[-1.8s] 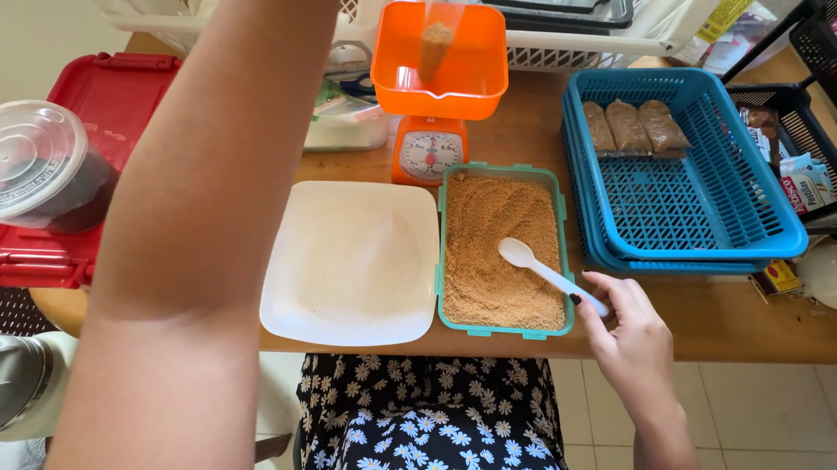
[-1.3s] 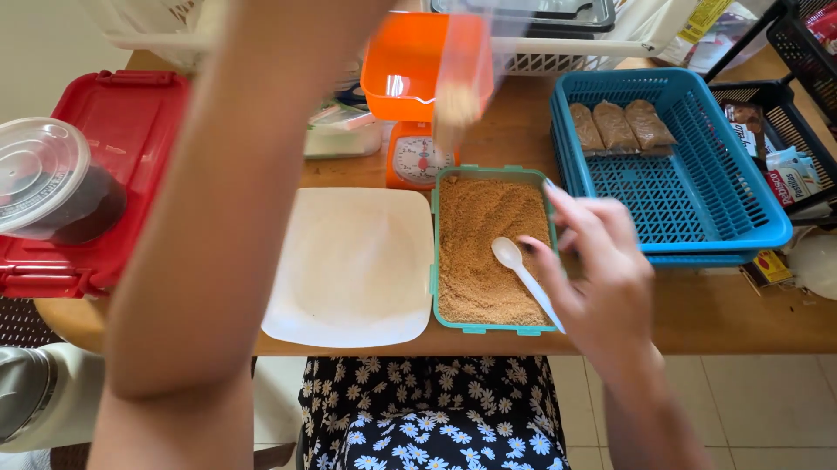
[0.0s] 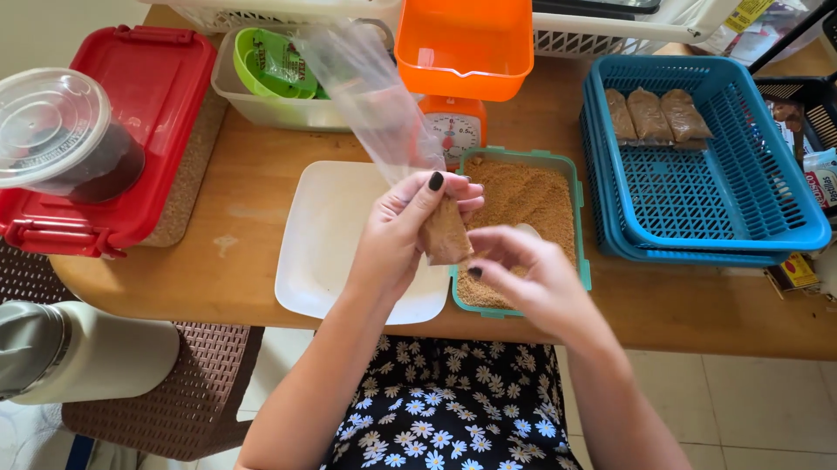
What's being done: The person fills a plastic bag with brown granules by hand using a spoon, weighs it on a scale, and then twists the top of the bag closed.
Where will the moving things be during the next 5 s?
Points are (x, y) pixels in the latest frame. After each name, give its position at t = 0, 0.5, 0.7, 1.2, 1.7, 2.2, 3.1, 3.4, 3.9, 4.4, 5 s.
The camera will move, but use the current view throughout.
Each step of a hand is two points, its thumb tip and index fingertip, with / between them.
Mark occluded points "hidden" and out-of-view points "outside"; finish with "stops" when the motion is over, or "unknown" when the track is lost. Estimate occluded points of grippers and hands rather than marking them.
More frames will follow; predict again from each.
clear plastic bag of brown granules: (408, 167) (434, 180) (449, 188) (468, 200) (466, 206) (462, 206) (452, 212) (446, 197) (443, 204) (444, 216) (443, 226)
left hand: (443, 178)/(467, 179) (450, 184)/(484, 185) (460, 191)/(495, 202) (477, 205)/(507, 222) (479, 208)/(494, 231) (472, 206)/(495, 221) (460, 209)/(477, 237) (448, 192)/(466, 221) (448, 199)/(465, 227) (457, 213)/(479, 238) (453, 223)/(474, 247)
right hand: (476, 260)/(460, 234) (473, 268)/(458, 265) (459, 283)/(451, 264) (449, 290)/(446, 279) (459, 269)/(454, 273) (470, 265)/(469, 292) (463, 272)/(456, 292) (451, 309)/(442, 271) (465, 285)/(454, 298) (485, 259)/(473, 265) (480, 272)/(476, 276)

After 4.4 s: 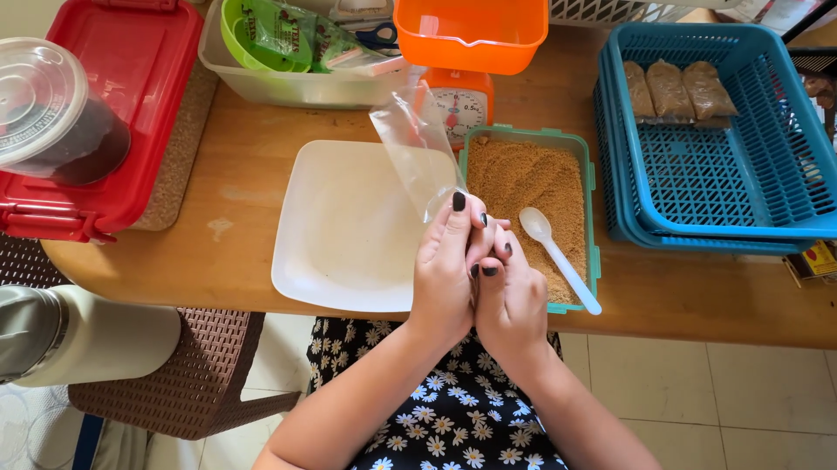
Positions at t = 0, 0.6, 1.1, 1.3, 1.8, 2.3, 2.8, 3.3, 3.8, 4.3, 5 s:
clear plastic bag of brown granules: (446, 204) (445, 214) (451, 203) (457, 199) (458, 208) (467, 211) (443, 200) (460, 203) (470, 209) stops
left hand: (460, 200)/(483, 227) (455, 211)/(478, 237) (456, 192)/(476, 216) (464, 189)/(480, 215) (474, 201)/(481, 239) (474, 206)/(487, 238) (446, 186)/(458, 217) (466, 199)/(478, 230) (480, 207)/(488, 245) (479, 207)/(484, 246) (474, 212)/(487, 245)
right hand: (489, 252)/(476, 255) (484, 264)/(479, 267) (484, 250)/(474, 252) (471, 267)/(465, 248) (459, 275)/(450, 279) (478, 257)/(443, 263) (476, 288)/(450, 296) (466, 299)/(456, 294) (460, 287)/(446, 271) (453, 281)/(437, 265) (466, 268)/(453, 255)

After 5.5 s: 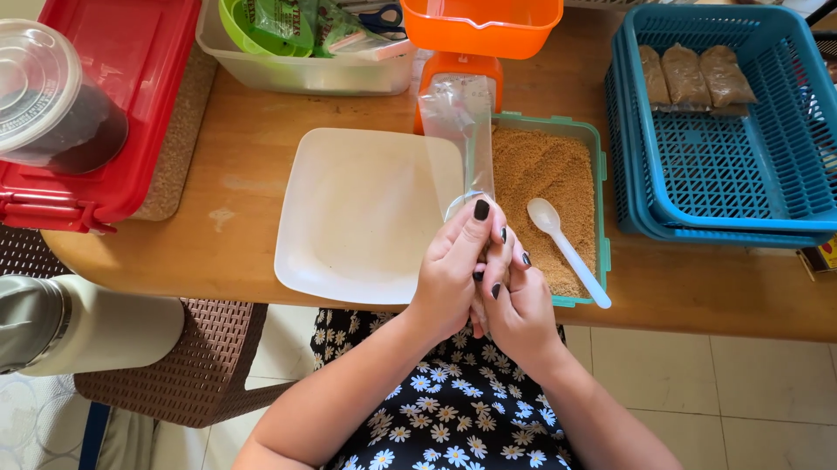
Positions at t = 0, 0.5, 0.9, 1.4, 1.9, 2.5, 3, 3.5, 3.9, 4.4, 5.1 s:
clear plastic bag of brown granules: (472, 204) (466, 204) (465, 206) (462, 205) (469, 202) (474, 203) (469, 196) (453, 187) (447, 186) (479, 194) (476, 198)
left hand: (482, 208)/(501, 243) (476, 209)/(492, 245) (474, 209)/(489, 245) (470, 208)/(487, 244) (482, 203)/(488, 237) (483, 201)/(493, 238) (482, 190)/(490, 230) (454, 177)/(467, 205) (442, 174)/(454, 202) (487, 190)/(507, 221) (486, 201)/(507, 237)
right hand: (481, 269)/(483, 309) (477, 270)/(475, 311) (480, 270)/(472, 307) (477, 274)/(469, 304) (477, 279)/(461, 232) (481, 275)/(464, 248) (468, 298)/(461, 284) (466, 304)/(459, 301) (491, 289)/(470, 306) (484, 245)/(490, 203) (503, 249)/(503, 216)

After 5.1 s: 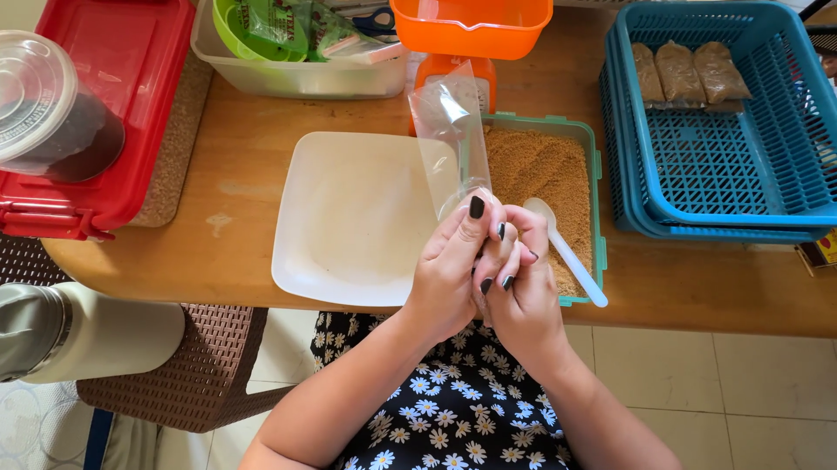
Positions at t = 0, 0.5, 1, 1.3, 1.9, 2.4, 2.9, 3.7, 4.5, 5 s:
clear plastic bag of brown granules: (469, 198) (462, 197) (452, 193) (464, 194) (439, 180) (456, 195) (467, 194) (532, 228) (482, 188) (519, 179)
left hand: (479, 201)/(500, 237) (469, 199)/(488, 232) (460, 192)/(478, 224) (472, 189)/(489, 216) (449, 169)/(459, 205) (464, 185)/(473, 213) (483, 197)/(496, 240) (527, 262)/(553, 303) (477, 206)/(493, 215) (503, 202)/(528, 225)
right hand: (498, 249)/(497, 216) (488, 254)/(494, 222) (479, 249)/(484, 220) (478, 248)/(487, 205) (461, 278)/(456, 267) (475, 256)/(460, 261) (502, 259)/(464, 232) (527, 186)/(476, 207) (615, 186)/(527, 151) (500, 222)/(498, 205)

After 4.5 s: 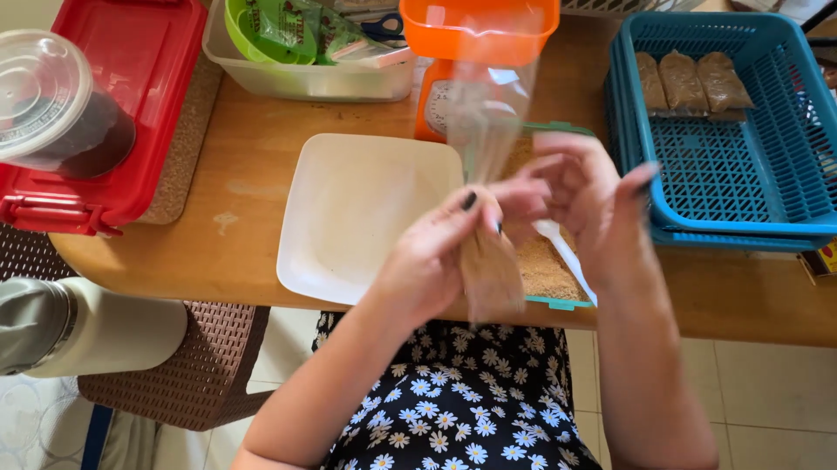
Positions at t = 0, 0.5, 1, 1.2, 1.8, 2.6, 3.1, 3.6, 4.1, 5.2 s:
clear plastic bag of brown granules: (488, 189) (525, 180) (524, 168) (523, 168) (522, 162) (556, 166) (501, 157) (495, 159) (502, 164) (485, 180)
left hand: (483, 207)/(499, 216) (509, 203)/(533, 225) (512, 200)/(536, 217) (514, 202)/(540, 214) (522, 199)/(560, 203) (525, 207)/(567, 191) (504, 197)/(527, 158) (513, 185)/(546, 195) (512, 170)/(539, 202) (487, 188)/(504, 229)
right hand: (619, 188)/(532, 154) (505, 223)/(503, 207) (509, 214)/(499, 201) (508, 216)/(511, 206) (505, 222)/(518, 207) (509, 219)/(489, 206) (484, 244)/(478, 226) (466, 252)/(461, 241) (497, 232)/(493, 260) (498, 246)/(480, 273)

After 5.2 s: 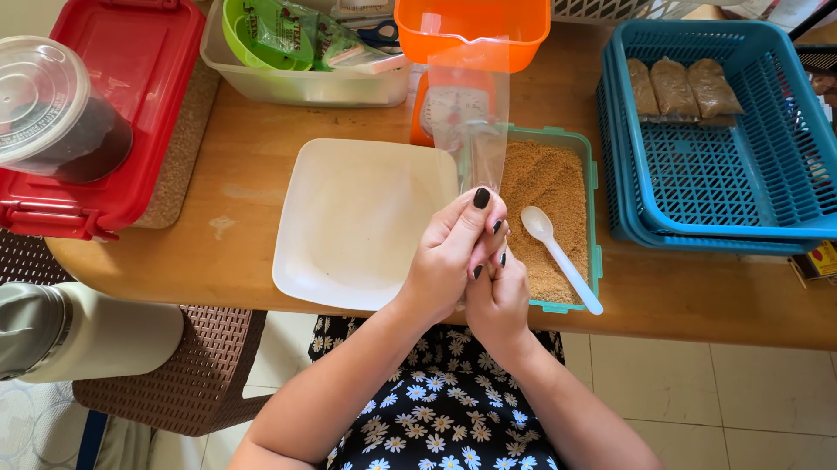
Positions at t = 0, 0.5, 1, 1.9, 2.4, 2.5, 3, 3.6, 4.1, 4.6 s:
clear plastic bag of brown granules: (480, 185) (480, 185) (462, 165) (479, 179) (487, 181) (489, 183) (489, 181) (462, 162) (459, 161) (492, 173)
left hand: (481, 194)/(498, 234) (482, 193)/(497, 231) (470, 165)/(476, 202) (485, 183)/(489, 218) (494, 185)/(498, 220) (497, 188)/(502, 221) (495, 185)/(498, 220) (462, 161)/(467, 192) (465, 164)/(473, 194) (501, 182)/(502, 214)
right hand: (493, 251)/(475, 277) (486, 249)/(469, 276) (458, 276)/(452, 247) (481, 262)/(478, 260) (481, 255)/(473, 231) (476, 253)/(470, 228) (465, 246)/(463, 228) (452, 270)/(456, 245) (470, 277)/(466, 244) (489, 232)/(484, 213)

